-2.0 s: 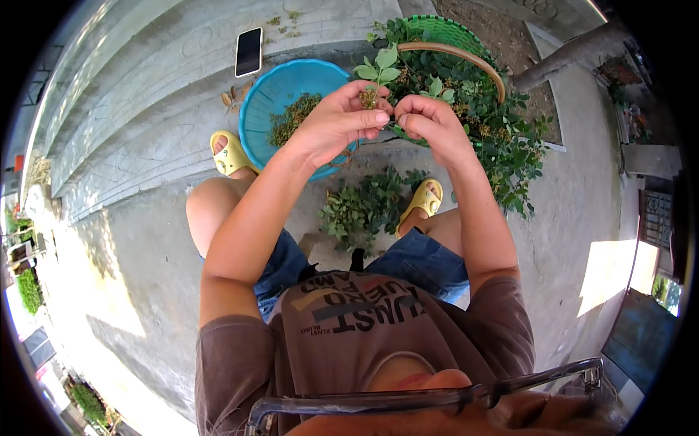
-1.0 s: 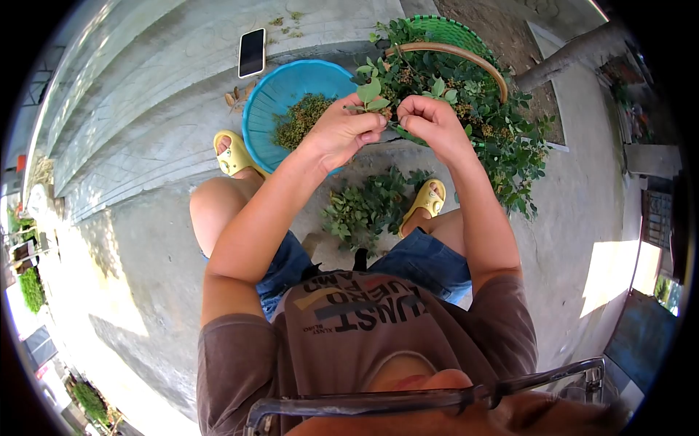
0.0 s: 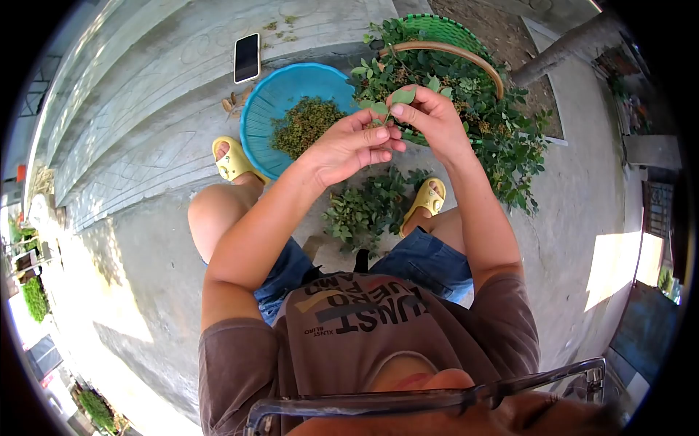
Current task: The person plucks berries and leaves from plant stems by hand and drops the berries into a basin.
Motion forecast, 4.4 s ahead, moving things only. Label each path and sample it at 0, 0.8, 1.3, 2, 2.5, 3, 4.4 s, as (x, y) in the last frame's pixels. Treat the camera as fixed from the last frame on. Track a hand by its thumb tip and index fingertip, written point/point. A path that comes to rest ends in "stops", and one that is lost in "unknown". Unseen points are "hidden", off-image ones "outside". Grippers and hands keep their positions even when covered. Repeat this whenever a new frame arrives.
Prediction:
small leafy sprig with pale leaves: (391, 106) (402, 104) (388, 150) hidden hidden hidden hidden
small berry cluster: hidden (372, 108) (347, 99) (372, 118) hidden hidden hidden
left hand: (385, 127)/(390, 120) (372, 111)/(375, 115) (346, 98)/(352, 101) (375, 124)/(373, 114) (327, 117)/(329, 95) (385, 143)/(394, 127) (406, 128)/(413, 129)
right hand: (395, 109)/(389, 104) (407, 108)/(403, 101) (391, 145)/(389, 134) (389, 115)/(388, 119) (383, 117)/(376, 105) (385, 116)/(383, 117) (475, 79)/(467, 79)

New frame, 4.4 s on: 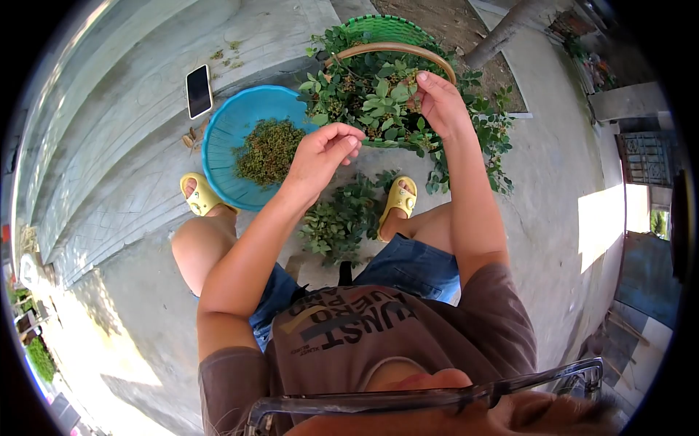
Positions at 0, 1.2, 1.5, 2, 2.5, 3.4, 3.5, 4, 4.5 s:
leafy berry sprig with dark leaves: (393, 98) (333, 117) (333, 119) (319, 117) (269, 128) (247, 142) stops
left hand: (355, 139)/(362, 139) (324, 124)/(327, 123) (326, 125)/(327, 124) (312, 124)/(311, 120) (265, 135)/(267, 131) (240, 146)/(243, 145) (240, 146)/(243, 144) (243, 146)/(247, 146) (228, 145)/(233, 142)
right hand: (420, 73)/(412, 75) (349, 134)/(347, 100) (349, 129)/(350, 109) (332, 125)/(335, 108) (282, 130)/(282, 115) (264, 123)/(256, 119) (259, 140)/(254, 132) (264, 144)/(261, 139) (277, 100)/(275, 101)

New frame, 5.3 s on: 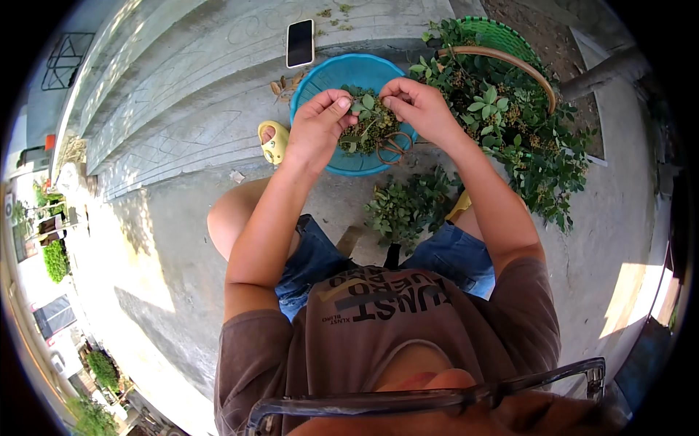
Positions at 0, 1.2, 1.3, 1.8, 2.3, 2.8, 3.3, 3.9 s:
left hand: (345, 99)/(350, 98) (349, 103)/(350, 100) (349, 103)/(350, 101) (356, 110)/(356, 109) (337, 97)/(337, 94) (346, 102)/(345, 100) (344, 101)/(342, 101) (351, 106)/(349, 104)
right hand: (386, 101)/(385, 100) (389, 118)/(381, 117) (390, 120)/(382, 120) (387, 117)/(381, 115) (402, 90)/(389, 99) (382, 109)/(380, 100) stops

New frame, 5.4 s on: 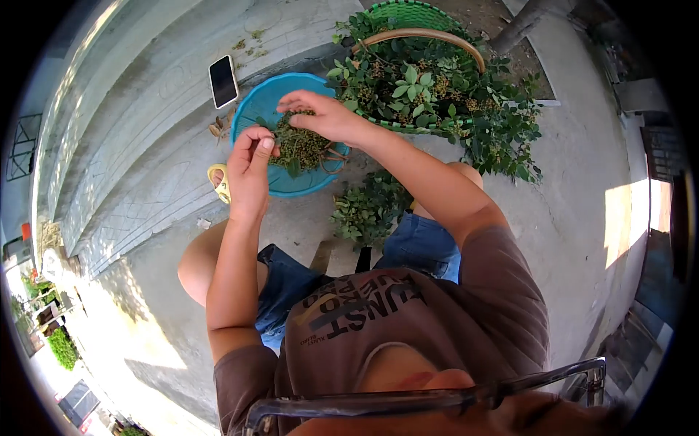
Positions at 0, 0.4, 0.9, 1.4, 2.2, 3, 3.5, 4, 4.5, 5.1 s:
leafy berry sprig with dark leaves: (273, 140) (370, 226) hidden hidden hidden hidden hidden hidden hidden hidden
forked leafy sprig with berries: (415, 85) (415, 85) (415, 85) (415, 85) (415, 85) (447, 37) (374, 68) (353, 77) (357, 79) (349, 87)
handful of brownish berries: hidden hidden hidden hidden hidden hidden (346, 72) (323, 88) stops
left hand: (270, 141)/(270, 134) (371, 230)/(381, 216) (429, 360)/(456, 351) (402, 364)/(434, 359) (377, 139)/(389, 134) (385, 126)/(395, 121) (374, 99)/(374, 85) (360, 98)/(361, 94) (362, 101)/(362, 100) (359, 105)/(361, 104)
right hand: (290, 117)/(283, 109) (346, 101)/(339, 95) (416, 115)/(411, 109) (453, 105)/(444, 99) (452, 75)/(452, 77) (467, 52)/(464, 53) (402, 85)/(405, 85) (380, 95)/(383, 93) (378, 101)/(381, 98) (373, 103)/(371, 104)

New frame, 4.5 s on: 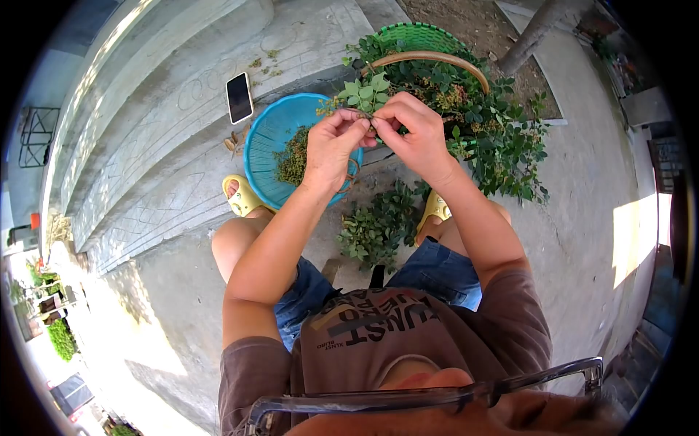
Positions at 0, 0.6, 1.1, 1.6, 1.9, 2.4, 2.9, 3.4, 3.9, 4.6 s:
forked leafy sprig with berries: (362, 100) (355, 108) (354, 105) (355, 108) (359, 107) (355, 116) stops
handful of brownish berries: (327, 107) (327, 112) (326, 117) (326, 121) (336, 149) (315, 140) (325, 146) (325, 149) (331, 152) (338, 154)
left hand: (365, 121)/(366, 120) (363, 125)/(365, 124) (361, 127)/(362, 126) (360, 134)/(361, 132) (341, 139)/(344, 133) (339, 137)/(337, 130) (346, 148)/(344, 144) (344, 148)/(345, 147) (327, 142)/(330, 132) (340, 135)/(342, 137)
right hand: (379, 121)/(382, 118) (376, 123)/(374, 124) (373, 125)/(376, 126) (374, 127)/(378, 128) (384, 123)/(387, 122) (383, 127)/(386, 126) (384, 127)/(388, 127) (383, 122)/(382, 124) (391, 112)/(391, 119) (380, 120)/(382, 123)

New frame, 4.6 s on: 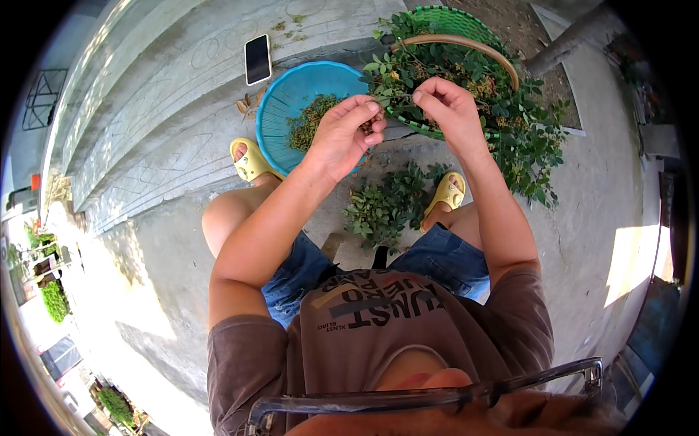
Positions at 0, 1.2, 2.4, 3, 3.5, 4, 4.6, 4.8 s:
forked leafy sprig with berries: (392, 90) (398, 109) (459, 127) hidden hidden hidden hidden hidden
sprig with broad light green leaves: hidden hidden hidden hidden hidden (488, 82) (515, 56) (477, 48)
handful of brownish berries: (369, 123) hidden (366, 124) (338, 124) hidden hidden hidden hidden
left hand: (373, 104)/(375, 106) (391, 122)/(394, 119) (361, 115)/(377, 106) (334, 108)/(338, 101) (369, 106)/(379, 102) (396, 111)/(406, 108) stops
right hand: (416, 95)/(417, 99) (412, 95)/(412, 103) (451, 109)/(445, 113) (419, 136)/(415, 131) (480, 85)/(479, 77) (495, 69)/(499, 64) (511, 68)/(507, 64) (495, 71)/(491, 68)

